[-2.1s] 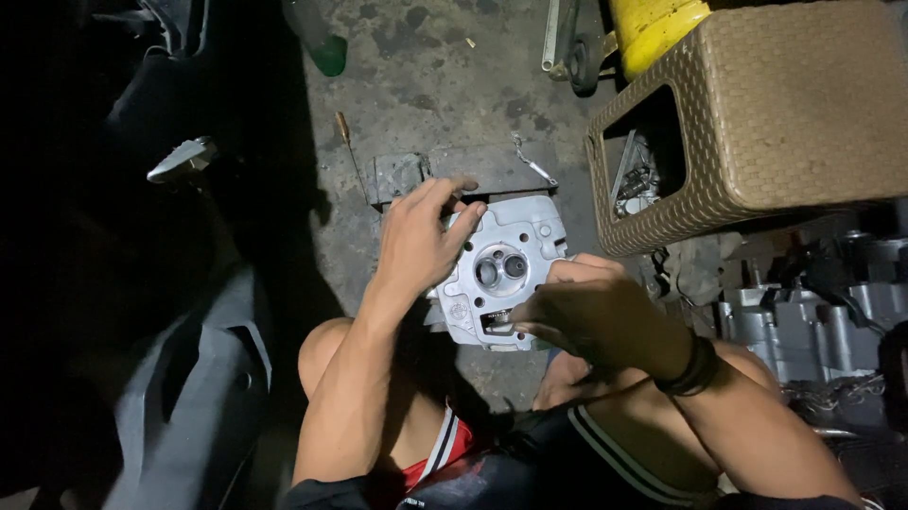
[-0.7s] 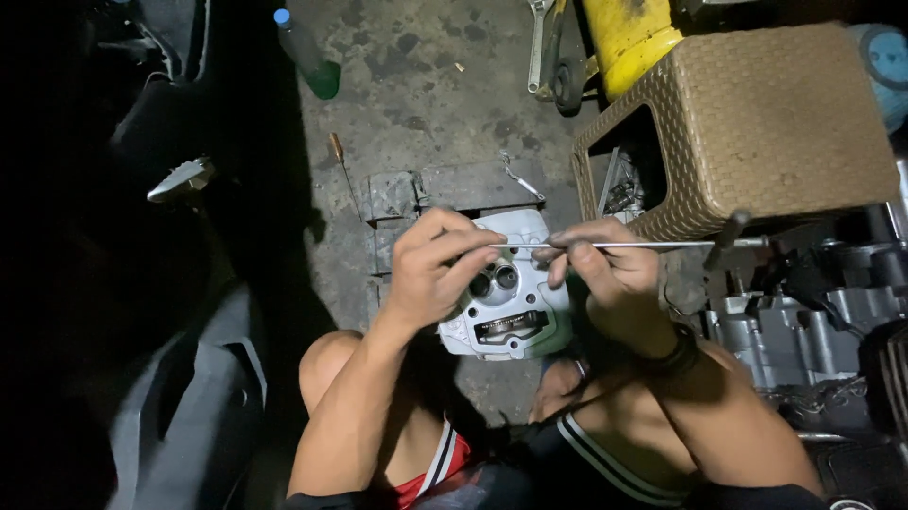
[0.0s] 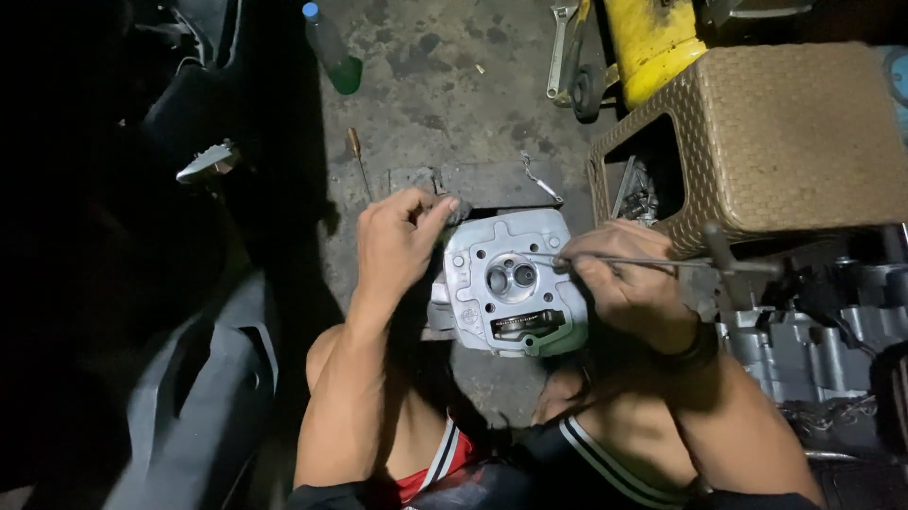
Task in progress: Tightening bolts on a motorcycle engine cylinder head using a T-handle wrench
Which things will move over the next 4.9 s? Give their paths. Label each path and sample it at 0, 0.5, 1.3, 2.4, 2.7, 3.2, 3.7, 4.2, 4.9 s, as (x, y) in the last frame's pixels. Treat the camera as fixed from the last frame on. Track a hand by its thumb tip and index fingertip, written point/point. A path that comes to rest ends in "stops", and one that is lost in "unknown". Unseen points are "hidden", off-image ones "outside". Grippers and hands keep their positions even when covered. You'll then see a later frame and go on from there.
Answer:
metal T-handle wrench: (660, 262) (597, 268) (562, 264) (582, 259) (577, 265) (657, 239) (657, 232) (694, 214) (653, 231)
left hand: (449, 202)/(439, 204) (468, 212)/(462, 195) (468, 214)/(466, 197) (473, 217)/(467, 197) (472, 217)/(468, 198) (468, 207)/(464, 204) (497, 228)/(503, 221) (452, 200)/(445, 210) (421, 178)/(417, 185)
right hand: (578, 253)/(564, 254) (537, 263)/(542, 271) (519, 257)/(537, 275) (527, 257)/(530, 258) (520, 258)/(529, 266) (560, 242)/(549, 255) (578, 222)/(560, 226) (633, 202)/(611, 200) (573, 241)/(565, 252)

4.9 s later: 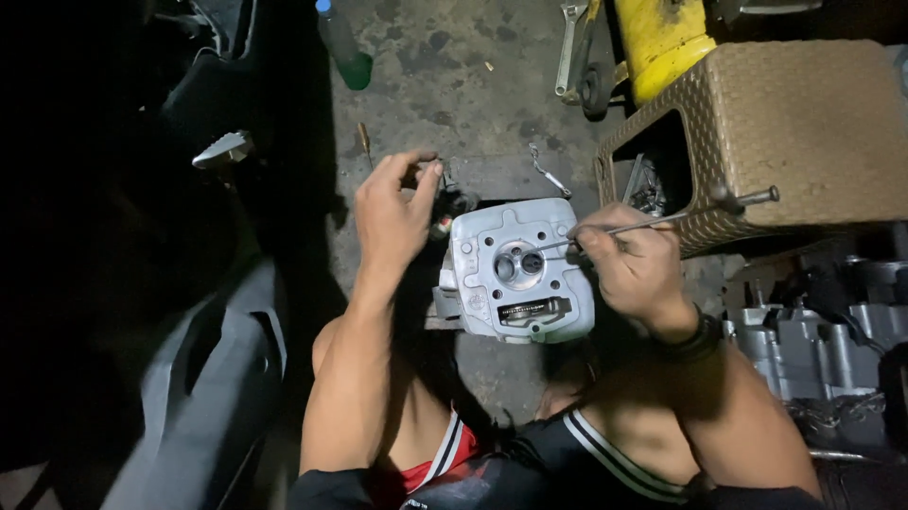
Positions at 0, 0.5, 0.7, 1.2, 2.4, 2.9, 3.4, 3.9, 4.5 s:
metal T-handle wrench: (664, 220) (589, 194) (561, 189) (543, 180) (539, 151) (521, 154) (512, 161) (514, 170) (514, 174)
left hand: (433, 164)/(428, 171) (473, 217)/(480, 200) (487, 240)/(492, 222) (481, 250)/(482, 227) (500, 237)/(505, 226) (501, 237)/(502, 231) (498, 245)/(498, 237) stops
right hand: (584, 229)/(575, 240) (535, 235)/(546, 242) (529, 235)/(546, 247) (523, 233)/(536, 238) (514, 203)/(533, 220) (503, 215)/(522, 211) (502, 216)/(513, 213) (500, 224)/(514, 218) (499, 224)/(515, 217)

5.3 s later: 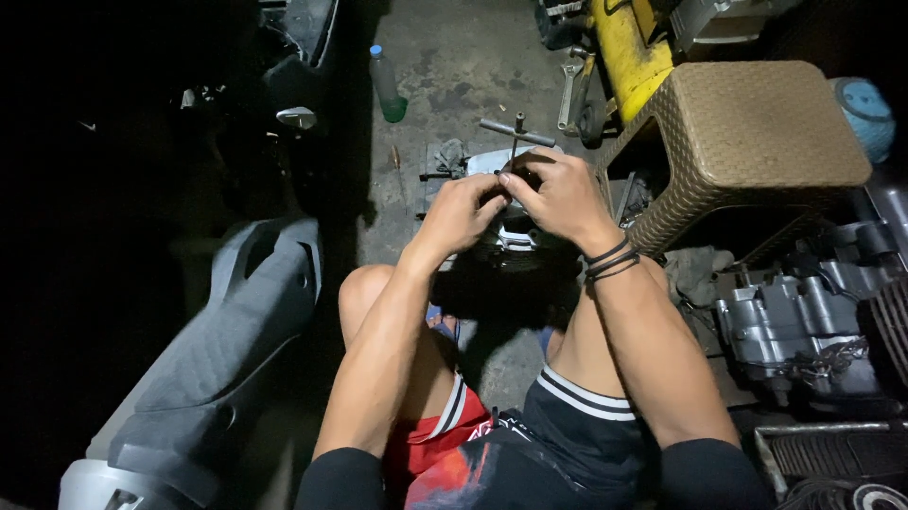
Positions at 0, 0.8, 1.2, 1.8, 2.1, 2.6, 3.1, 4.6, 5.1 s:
right hand: (505, 177)/(512, 177) (501, 177)/(517, 184) (502, 180)/(521, 182) (499, 181)/(518, 178) (500, 179)/(517, 185) (505, 178)/(519, 181) (500, 169)/(518, 175) (502, 168)/(518, 178) (502, 173)/(533, 181)

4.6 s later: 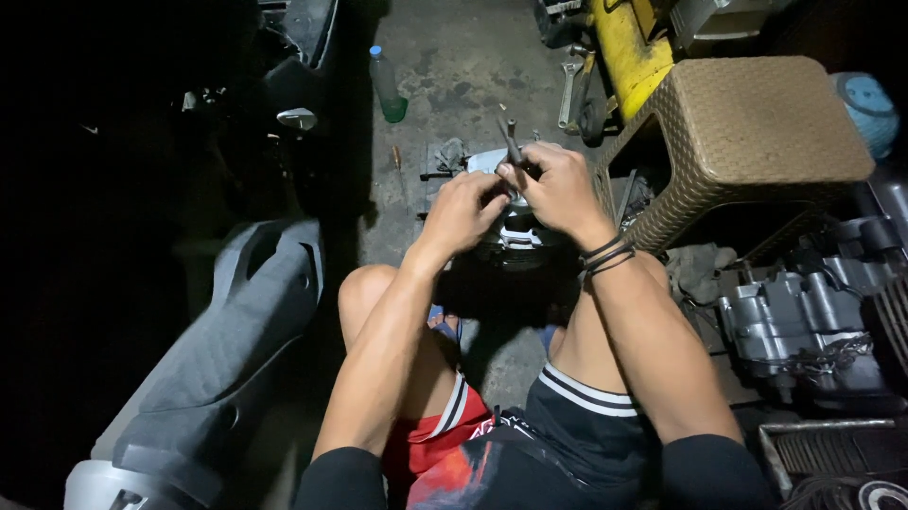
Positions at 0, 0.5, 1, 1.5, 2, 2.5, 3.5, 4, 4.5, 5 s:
metal T-handle wrench: (512, 152) (515, 154) (512, 155) (511, 157) (509, 158) (511, 156) (522, 157) (515, 164) (509, 168) (498, 165)
left hand: (504, 203)/(503, 195) (504, 203)/(496, 200) (501, 201)/(499, 200) (502, 202)/(494, 202) (502, 205)/(497, 203) (500, 199)/(501, 195) (492, 223)/(497, 215) (488, 221)/(497, 213) (486, 219)/(492, 211) (441, 206)/(444, 198)
right hand: (502, 169)/(517, 178) (501, 174)/(532, 181) (496, 176)/(511, 176) (502, 173)/(518, 177) (501, 172)/(519, 176) (499, 172)/(517, 179) (505, 160)/(509, 166) (497, 171)/(499, 167) (490, 181)/(494, 175) (489, 188)/(510, 210)

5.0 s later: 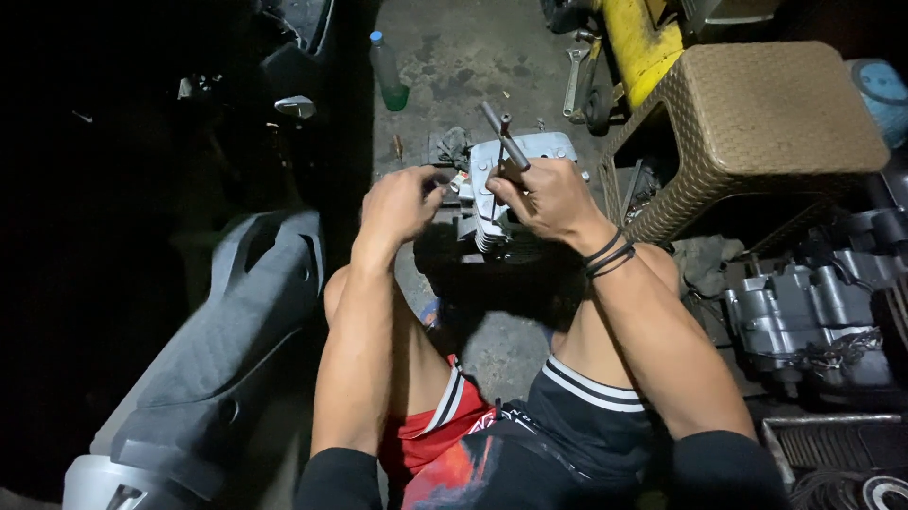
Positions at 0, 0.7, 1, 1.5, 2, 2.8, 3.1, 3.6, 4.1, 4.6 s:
left hand: (442, 195)/(446, 187) (443, 206)/(442, 193) (444, 206)/(441, 193) (450, 208)/(450, 194) (452, 217)/(452, 195) (458, 224)/(453, 195) (457, 224)/(454, 195) (458, 224)/(453, 196) (467, 215)/(455, 194) (467, 216)/(454, 195)

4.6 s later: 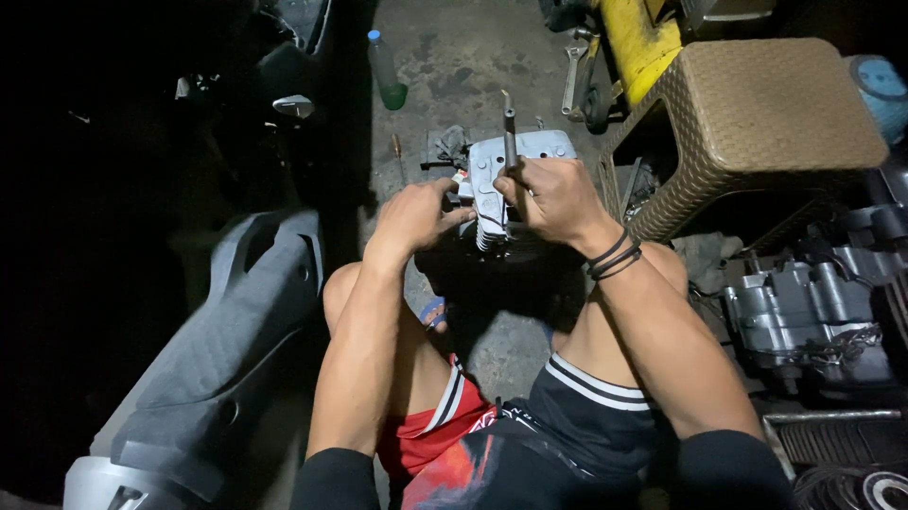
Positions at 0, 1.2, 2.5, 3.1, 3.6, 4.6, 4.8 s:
metal T-handle wrench: (509, 156) (561, 160) (545, 163) (551, 165) (563, 162) (557, 171) (560, 173)
right hand: (497, 179)/(521, 194) (541, 181)/(572, 202) (537, 190)/(558, 205) (537, 187)/(563, 205) (541, 187)/(559, 202) (539, 189)/(546, 200) (537, 191)/(545, 202)

